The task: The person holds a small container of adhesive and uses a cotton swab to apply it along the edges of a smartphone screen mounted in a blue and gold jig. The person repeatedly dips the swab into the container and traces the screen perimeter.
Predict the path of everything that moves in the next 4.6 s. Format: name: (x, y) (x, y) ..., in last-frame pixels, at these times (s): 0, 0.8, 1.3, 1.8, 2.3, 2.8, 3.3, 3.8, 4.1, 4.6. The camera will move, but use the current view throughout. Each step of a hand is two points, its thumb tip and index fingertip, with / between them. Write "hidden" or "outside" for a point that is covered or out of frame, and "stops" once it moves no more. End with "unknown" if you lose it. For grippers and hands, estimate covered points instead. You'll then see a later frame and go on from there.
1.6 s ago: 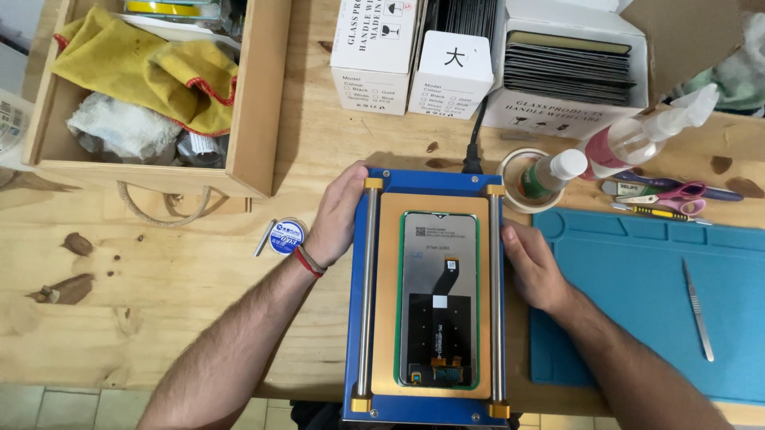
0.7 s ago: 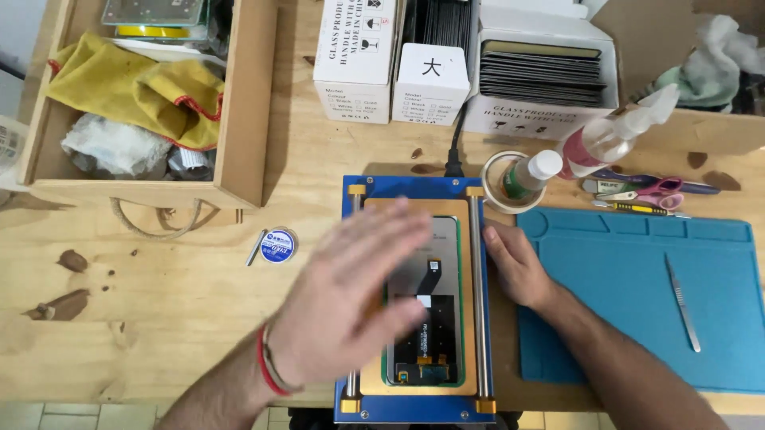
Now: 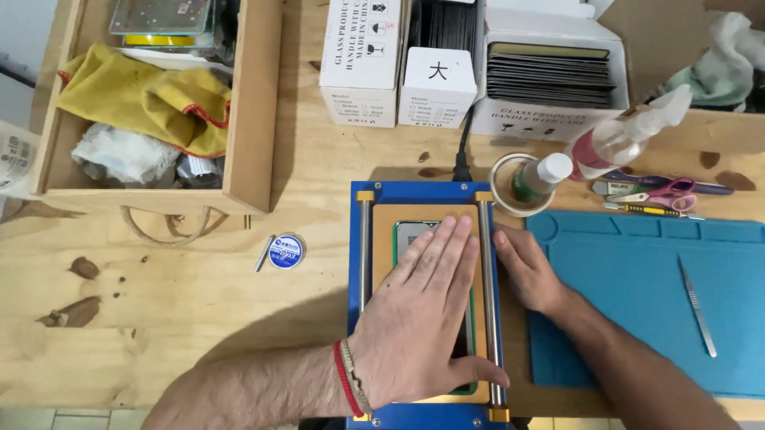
small round wire spool with blue label: (286, 251) (286, 251) (286, 251) (277, 256) (273, 253) (204, 295) (224, 358) (226, 366) (240, 367) (250, 366)
short thin silver rod: (263, 253) (263, 253) (263, 253) (257, 270) (249, 291) (241, 316) hidden hidden hidden hidden
left hand: (515, 386)/(477, 235) (513, 382)/(475, 235) (479, 328)/(475, 214) (289, 259)/(261, 231) (291, 258)/(261, 244) (157, 270)/(214, 288) (174, 346)/(262, 333) (154, 334)/(251, 342) (185, 332)/(301, 286) (188, 388)/(284, 205)
right hand: (494, 235)/(477, 254) (495, 238)/(474, 254) (495, 235)/(484, 257) (540, 228)/(538, 252) (430, 273)/(452, 291) (276, 284)/(285, 260) (299, 317)/(294, 298) (304, 312)/(302, 290) (321, 313)/(300, 282) (338, 326)/(317, 290)

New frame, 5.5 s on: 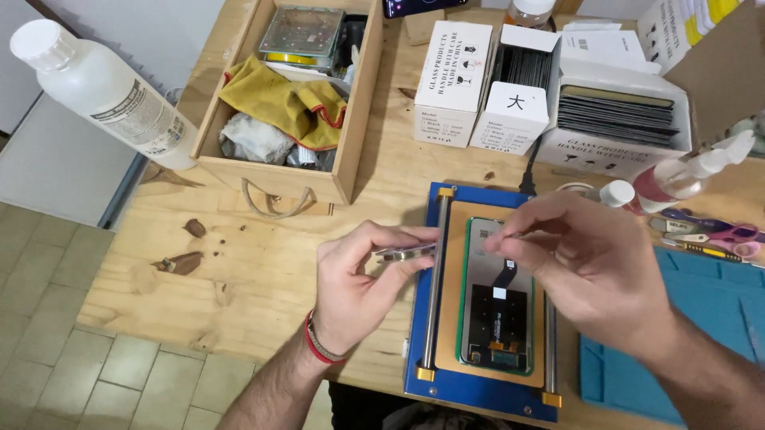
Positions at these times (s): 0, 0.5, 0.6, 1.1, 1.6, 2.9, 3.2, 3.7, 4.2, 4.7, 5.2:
small round wire spool with blue label: (404, 252) (416, 219) (422, 219) (421, 216) (407, 223) (402, 227) (404, 225) (407, 226) (406, 230) (404, 229) (397, 237)
left hand: (435, 260)/(415, 250) (433, 231)/(412, 189) (437, 226)/(444, 189) (436, 212)/(439, 222) (436, 228)/(438, 216) (433, 222)/(425, 232) (436, 222)/(427, 230) (438, 220)/(429, 231) (436, 225)/(426, 234) (433, 228)/(429, 237) (427, 237)/(419, 245)
right hand: (506, 252)/(506, 236) (602, 257)/(597, 250) (602, 263)/(597, 248) (600, 257)/(597, 253) (610, 262)/(603, 252) (646, 297)/(652, 319) (651, 300)/(657, 323) (663, 311)/(673, 330) (637, 266)/(634, 272) (634, 291)/(621, 284) (617, 288)/(615, 290)

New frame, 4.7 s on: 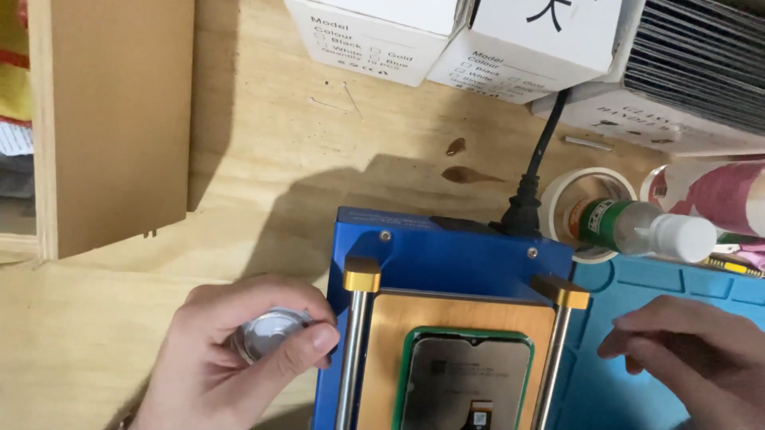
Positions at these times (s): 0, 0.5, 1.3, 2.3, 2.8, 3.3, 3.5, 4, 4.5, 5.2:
small round wire spool with blue label: (275, 337) (264, 341) (262, 338) (256, 341) (252, 352) (249, 345) (246, 345) (253, 350) (250, 353) (246, 347)
short thin silver rod: hidden (607, 355) (602, 363) (593, 368) (593, 370) (587, 367) (587, 370) (585, 372) (584, 377) (581, 388)
left hand: (337, 333)/(331, 337) (329, 332)/(313, 346) (322, 318)/(306, 338) (319, 319)/(297, 342) (315, 329)/(290, 359) (308, 322)/(281, 348) (303, 324)/(279, 347) (310, 326)/(284, 350) (302, 326)/(280, 354) (296, 319)/(278, 345)
right hand: (632, 339)/(616, 324) (613, 337)/(606, 334) (600, 331)/(594, 338) (593, 341)/(582, 348) (596, 342)/(584, 350) (588, 338)/(577, 343) (586, 338)/(577, 347) (587, 341)/(575, 348) (582, 349)/(573, 356) (579, 357)/(570, 363)

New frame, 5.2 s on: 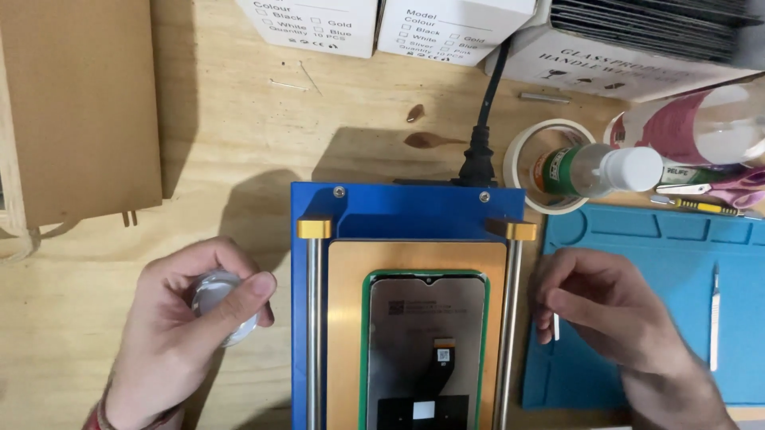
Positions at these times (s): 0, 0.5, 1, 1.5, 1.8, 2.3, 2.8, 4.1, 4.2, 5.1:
small round wire spool with blue label: (225, 307) (221, 314) (240, 313) (236, 307) (237, 311) (244, 311) (227, 318) (239, 316) (244, 316) (216, 331)
short thin silver rod: (556, 325) (555, 326) (557, 327) (561, 339) (557, 330) (553, 328) (549, 329) (546, 330) (546, 331) (539, 323)
left hand: (271, 280)/(256, 305) (262, 286)/(248, 316) (280, 286)/(265, 313) (274, 276)/(260, 304) (275, 282)/(264, 306) (285, 281)/(271, 314) (260, 288)/(251, 316) (279, 283)/(263, 315) (287, 284)/(271, 313) (257, 299)/(241, 328)

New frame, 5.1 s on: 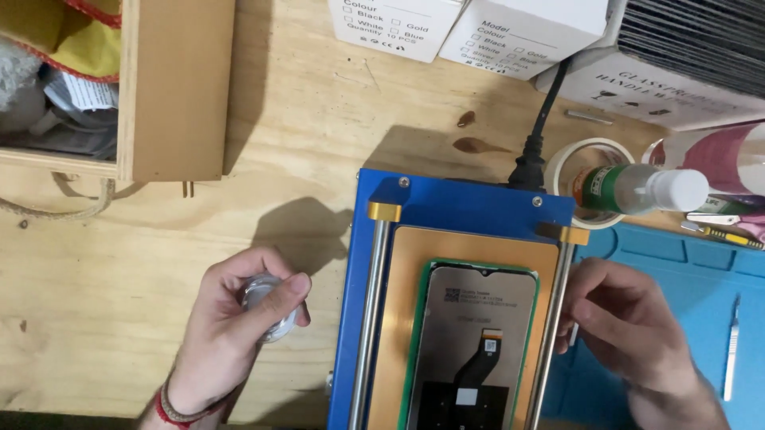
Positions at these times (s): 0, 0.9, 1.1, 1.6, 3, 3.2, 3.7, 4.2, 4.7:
small round wire spool with blue label: (268, 307) (297, 300) (288, 308) (269, 315) (276, 315) (272, 315) (298, 305) (297, 317) (277, 335)
left hand: (308, 281)/(289, 308) (337, 275)/(318, 302) (328, 282)/(312, 310) (305, 288)/(287, 315) (311, 289)/(293, 316) (306, 289)/(291, 312) (336, 282)/(321, 303) (334, 289)/(318, 317) (311, 309)/(299, 334)

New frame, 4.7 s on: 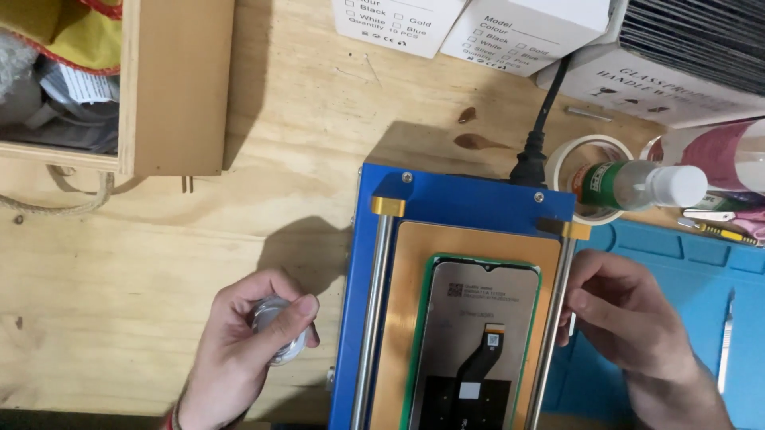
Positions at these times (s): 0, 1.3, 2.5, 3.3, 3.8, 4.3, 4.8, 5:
small round wire spool with blue label: (279, 328) (298, 304) (286, 300) (280, 318) (281, 317) (306, 314) (288, 320) (276, 326)
left hand: (313, 303)/(300, 327) (337, 277)/(321, 303) (310, 274)/(302, 292) (305, 289)/(300, 306) (315, 289)/(302, 312) (334, 284)/(328, 303) (317, 291)/(309, 314) (303, 296)/(295, 320)
right hand: (575, 297)/(565, 303) (575, 304)/(564, 308) (580, 297)/(571, 302) (586, 311)/(574, 317) (582, 304)/(566, 310) (585, 309)/(568, 316) (581, 306)/(569, 314) (577, 310)/(566, 311)

